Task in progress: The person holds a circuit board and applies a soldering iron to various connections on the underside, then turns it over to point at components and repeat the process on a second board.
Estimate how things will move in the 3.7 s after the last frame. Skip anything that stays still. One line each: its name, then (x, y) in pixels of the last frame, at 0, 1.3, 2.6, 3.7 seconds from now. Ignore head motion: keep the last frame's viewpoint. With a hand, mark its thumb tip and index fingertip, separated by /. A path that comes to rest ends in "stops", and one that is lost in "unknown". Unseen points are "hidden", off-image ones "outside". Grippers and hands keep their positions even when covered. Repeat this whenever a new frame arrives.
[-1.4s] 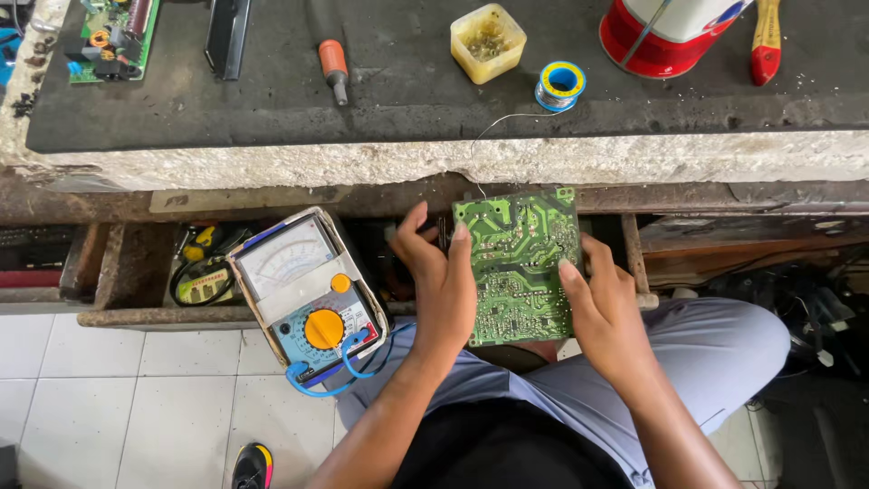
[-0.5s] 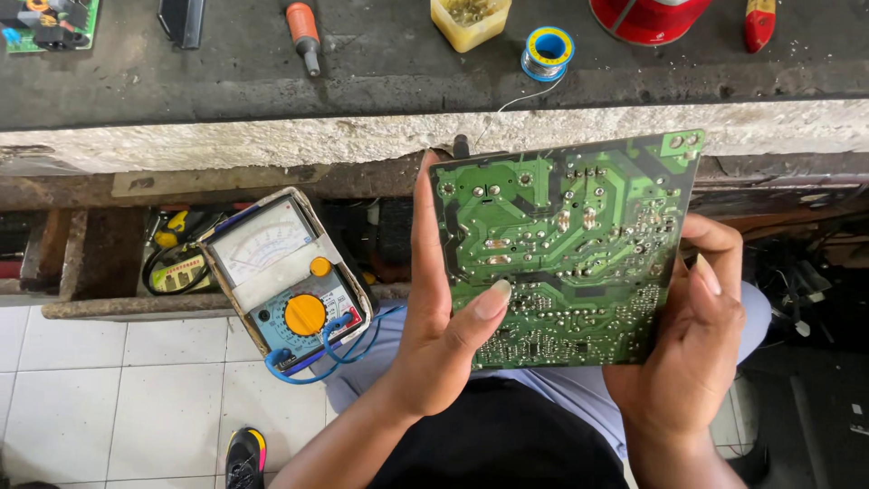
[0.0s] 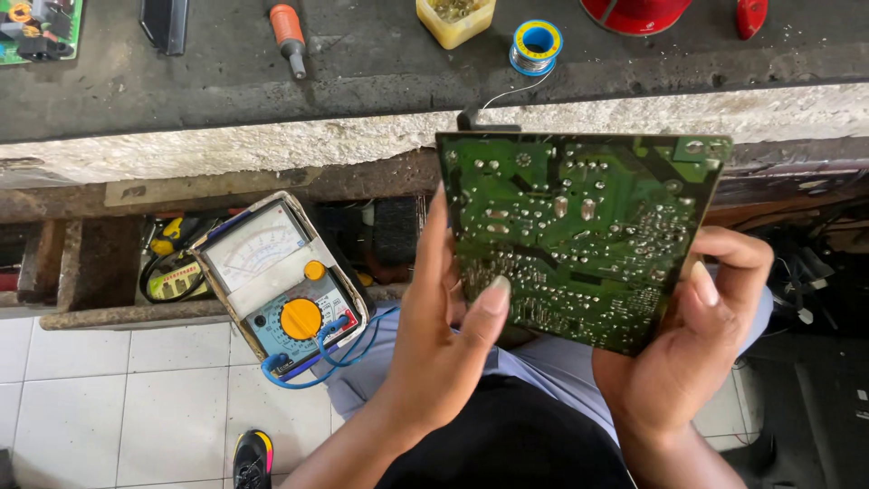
green circuit board: (576, 234) (416, 309) (597, 265) (517, 222)
left hand: (498, 291)/(438, 184) (426, 236)/(493, 187) (553, 332)/(514, 211) (489, 249)/(446, 201)
right hand: (692, 274)/(686, 249) (468, 466)/(466, 457) (639, 308)/(630, 277) (544, 226)/(572, 194)

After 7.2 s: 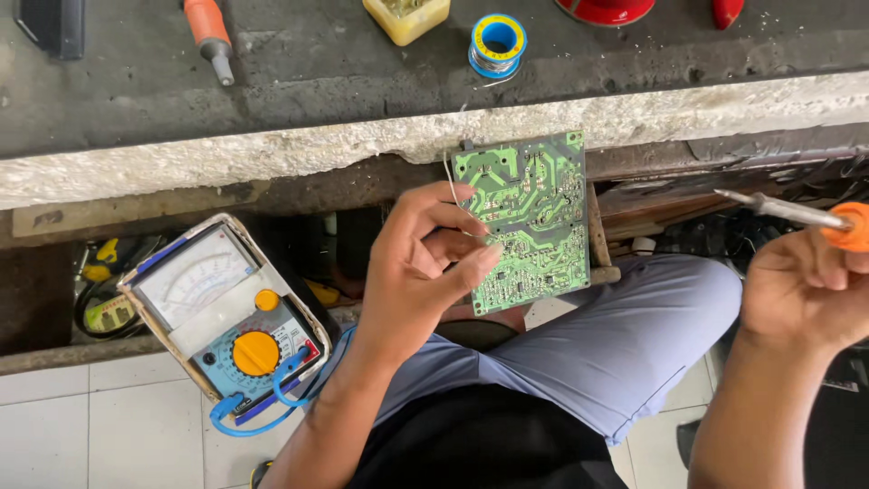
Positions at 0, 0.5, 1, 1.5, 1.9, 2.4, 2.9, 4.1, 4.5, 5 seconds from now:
orange soldering iron: hidden (687, 222) (657, 233) (649, 242) (648, 246) (646, 248) (645, 247) (646, 264) (641, 279) (638, 282)
strand of solder wire: (447, 160) (479, 141) (459, 154) (463, 160) (472, 158) (475, 156) (477, 155) (486, 149) stops
left hand: (485, 249)/(467, 197) (502, 262)/(491, 232) (487, 252)/(472, 232) (486, 248)/(472, 233) (495, 251)/(480, 237) (494, 252)/(483, 239) (497, 251)/(485, 240) stops

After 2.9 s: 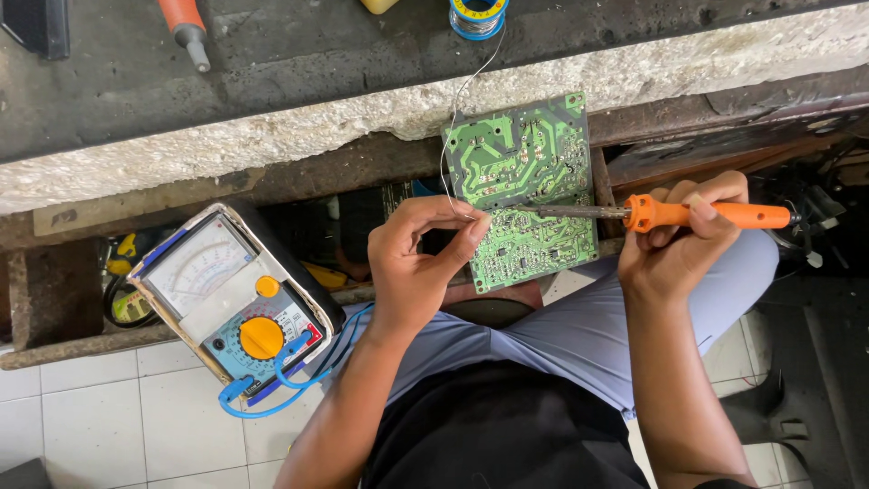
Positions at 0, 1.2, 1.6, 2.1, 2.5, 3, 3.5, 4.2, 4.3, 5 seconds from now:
orange soldering iron: (649, 213) (651, 232) (644, 248) (642, 251) (643, 248) (644, 247) (647, 243) (641, 249) (641, 247) (648, 242)
strand of solder wire: (451, 125) (461, 118) (461, 119) (466, 119) stops
right hand: (695, 203)/(699, 213) (694, 230)/(698, 237) (687, 255)/(692, 258) (684, 259)/(689, 262) (687, 253)/(689, 259) (685, 252)/(689, 258) (697, 247)/(691, 251) (685, 258)/(689, 259) (690, 252)/(690, 257) (700, 240)/(694, 247)

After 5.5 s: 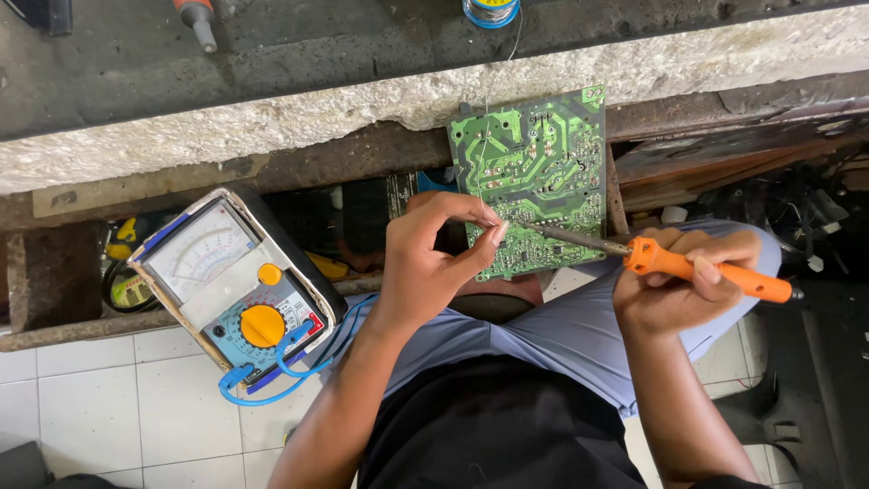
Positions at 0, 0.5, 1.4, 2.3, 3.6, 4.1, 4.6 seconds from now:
orange soldering iron: (652, 258) (647, 271) (637, 287) (633, 290) (634, 287) (632, 277) (633, 270)
strand of solder wire: (486, 115) (489, 115) (488, 117) (487, 118) (488, 119) (486, 120) (468, 121)
right hand: (700, 261)/(701, 266) (691, 280)/(694, 281) (680, 309)/(685, 303) (673, 313)/(677, 308) (678, 307)/(684, 300) (677, 294)/(680, 293) (679, 282)/(676, 287)

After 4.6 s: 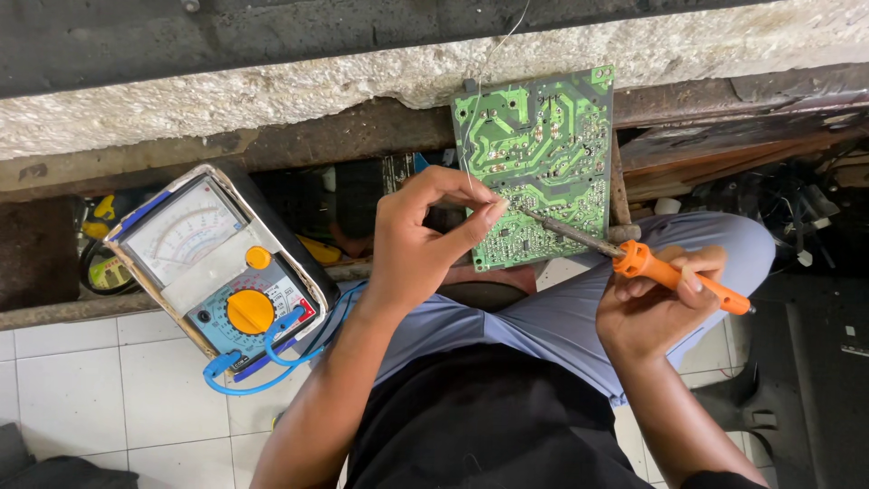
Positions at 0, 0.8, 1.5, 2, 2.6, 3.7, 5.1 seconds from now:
orange soldering iron: (638, 261) (639, 279) (635, 251) (649, 266) (642, 270) (644, 267) (643, 285)
right hand: (686, 274)/(681, 279) (685, 305)/(689, 297) (680, 258)/(677, 263) (699, 272)/(695, 273) (690, 286)/(695, 284) (691, 283)/(697, 281) (686, 304)/(701, 297)

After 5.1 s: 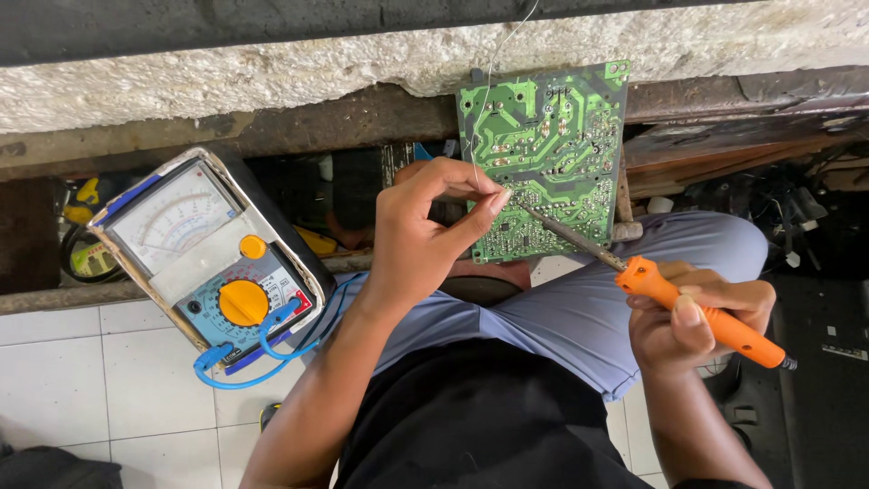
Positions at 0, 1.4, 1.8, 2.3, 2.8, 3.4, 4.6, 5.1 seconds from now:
orange soldering iron: (646, 281) (632, 288) (616, 268) (684, 237) (673, 220) (667, 213) (666, 225) (667, 214)
right hand: (690, 301)/(704, 294) (666, 305)/(692, 309) (632, 261)/(664, 279) (756, 243)/(752, 263) (730, 215)/(732, 226) (723, 202)/(723, 220) (721, 220)/(725, 237) (725, 207)/(729, 230)

